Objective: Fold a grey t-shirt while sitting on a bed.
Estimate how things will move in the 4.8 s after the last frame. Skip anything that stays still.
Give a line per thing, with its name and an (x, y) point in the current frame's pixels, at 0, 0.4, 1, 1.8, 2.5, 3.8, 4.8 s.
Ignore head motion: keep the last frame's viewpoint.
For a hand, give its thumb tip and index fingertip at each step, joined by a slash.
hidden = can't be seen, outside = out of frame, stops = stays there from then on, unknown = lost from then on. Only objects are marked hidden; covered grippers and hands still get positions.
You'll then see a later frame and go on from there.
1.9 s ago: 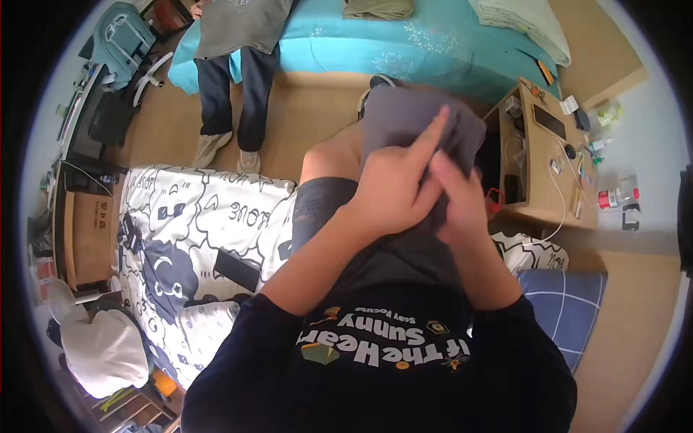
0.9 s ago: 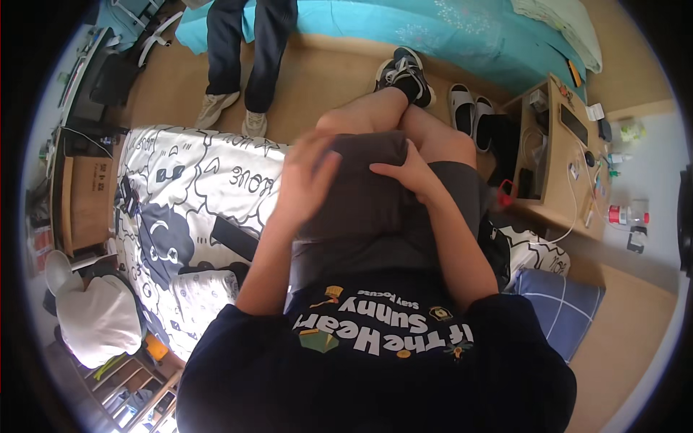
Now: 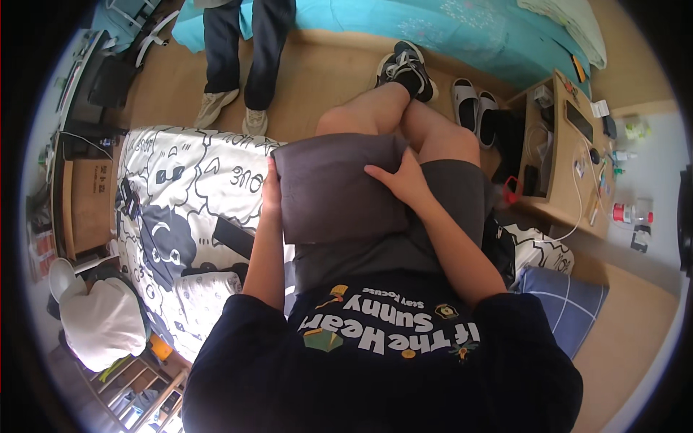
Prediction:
grey t-shirt: (341, 189) (348, 185) (342, 180) (349, 174) (341, 177) (349, 179) (365, 164)
left hand: (267, 157)/(287, 160) (294, 152)/(271, 142) (310, 164)/(293, 155) (263, 218)/(278, 213) (303, 159)/(293, 158) (320, 215)/(285, 184) (357, 171)/(345, 143)
right hand: (371, 163)/(392, 145) (391, 148)/(408, 128) (378, 138)/(391, 134) (432, 239)/(411, 216) (367, 149)/(387, 140) (410, 149)/(391, 156) (400, 151)/(382, 157)

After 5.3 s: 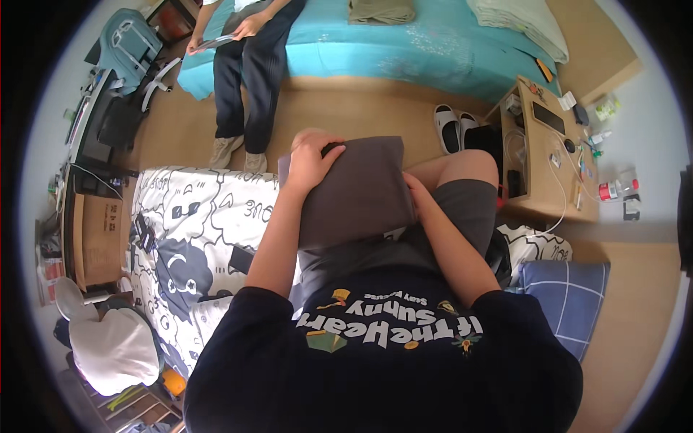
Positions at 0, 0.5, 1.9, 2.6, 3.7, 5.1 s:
grey t-shirt: (355, 193) (340, 216) (233, 271) (239, 261) (94, 312) (449, 212)
left hand: (339, 147)/(337, 139) (315, 188)/(305, 180) (217, 275)/(219, 279) (227, 260)/(236, 261) (98, 273)/(85, 288) (252, 246)/(230, 260)
right hand: (396, 174)/(381, 175) (361, 203)/(361, 189) (372, 161)/(372, 153) (365, 169)/(366, 165) (375, 162)/(379, 153) (459, 212)/(450, 207)

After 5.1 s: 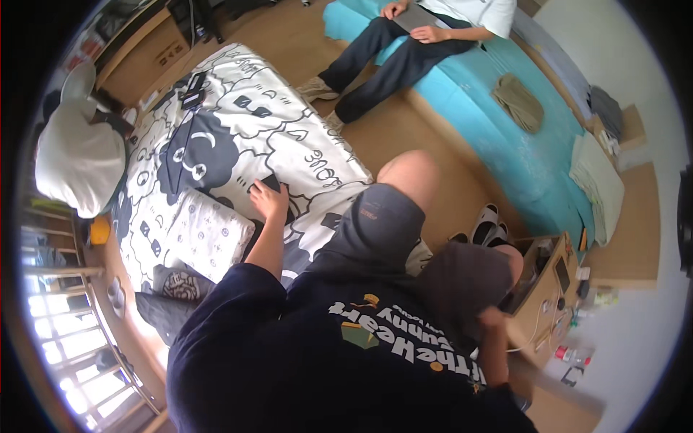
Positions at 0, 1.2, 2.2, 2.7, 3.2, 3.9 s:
grey t-shirt: (463, 287) (504, 246) (450, 233) (498, 228) (448, 243) (491, 291)
left hand: (281, 186)/(254, 181) (487, 295)/(509, 251) (342, 160)/(351, 155) (222, 75)/(237, 62) (410, 163)/(413, 149) (505, 299)/(517, 304)
right hand: (472, 292)/(465, 284) (480, 255)/(481, 234) (585, 285)/(596, 279) (593, 326)/(597, 317) (502, 289)/(511, 287) (522, 342)/(527, 315)

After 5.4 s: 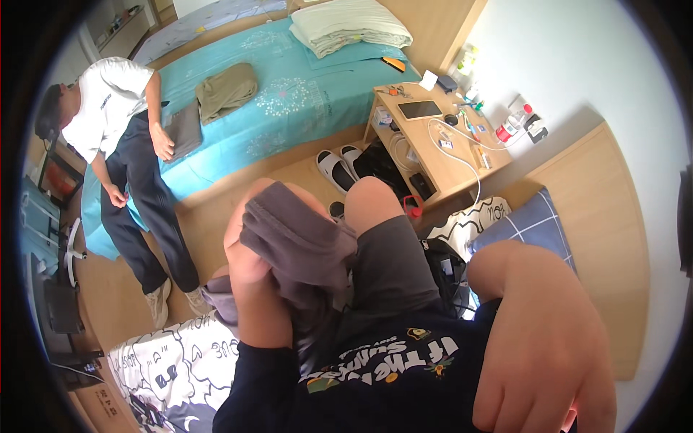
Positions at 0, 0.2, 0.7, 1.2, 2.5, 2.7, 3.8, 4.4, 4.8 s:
grey t-shirt: (298, 247) (297, 248) (293, 238) (301, 256) (359, 103) (357, 98) (349, 278) (316, 237) (333, 269)
left hand: (259, 211)/(304, 212) (267, 212)/(301, 204) (266, 207)/(277, 175) (278, 211)/(276, 169) unknown

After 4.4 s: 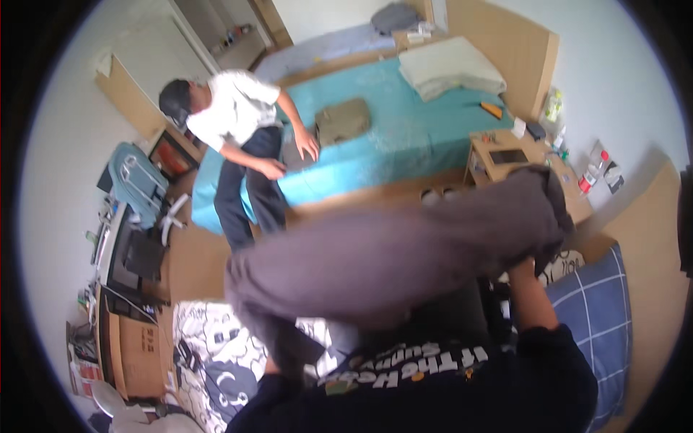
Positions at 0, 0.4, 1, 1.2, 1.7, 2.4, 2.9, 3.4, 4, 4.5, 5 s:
grey t-shirt: (395, 254) (401, 283) (397, 274) (401, 284) (359, 196) (326, 174) (394, 275) (387, 268) (391, 276) (384, 267) (367, 251)
left hand: (334, 306)/(343, 305) (277, 299)/(305, 281) (278, 284)/(295, 273) (298, 295)/(312, 291) (182, 215)/(198, 205) (165, 207)/(179, 193) (292, 330)/(305, 322) (239, 320)/(246, 313) (294, 323)/(300, 316) (266, 307)/(270, 305) (222, 288)/(233, 285)
right hand: (470, 219)/(471, 218) (479, 244)/(475, 246) (529, 222)/(512, 221) (506, 241)/(495, 244) (534, 99)/(519, 98) (473, 66)/(464, 67) (498, 252)/(489, 245) (521, 211)/(518, 199) (487, 259)/(478, 255) (496, 228)/(497, 208) (517, 190)/(511, 177)

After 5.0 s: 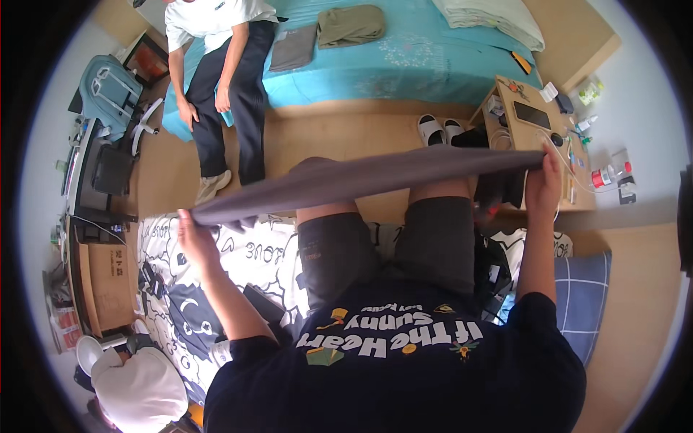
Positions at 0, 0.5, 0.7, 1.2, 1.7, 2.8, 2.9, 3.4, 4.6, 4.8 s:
grey t-shirt: (368, 179) (373, 191) (379, 185) (382, 187) (372, 149) (389, 196) (391, 195) (387, 197) (363, 119) (362, 135)
left hand: (180, 210)/(194, 205) (217, 230)/(227, 219) (223, 220)/(236, 212) (266, 237)/(264, 220) (184, 195)/(176, 189) (220, 224)/(224, 220) (225, 224)/(230, 220) (248, 239)/(259, 231) (155, 151)/(162, 151) (163, 152)/(167, 151)
right hand: (549, 159)/(545, 142) (520, 173)/(521, 151) (520, 163)/(515, 147) (511, 182)/(506, 167) (546, 133)/(540, 111) (497, 213)/(491, 210) (504, 210)/(497, 208) (498, 214)/(486, 210) (546, 94)/(533, 95) (543, 102)/(530, 99)

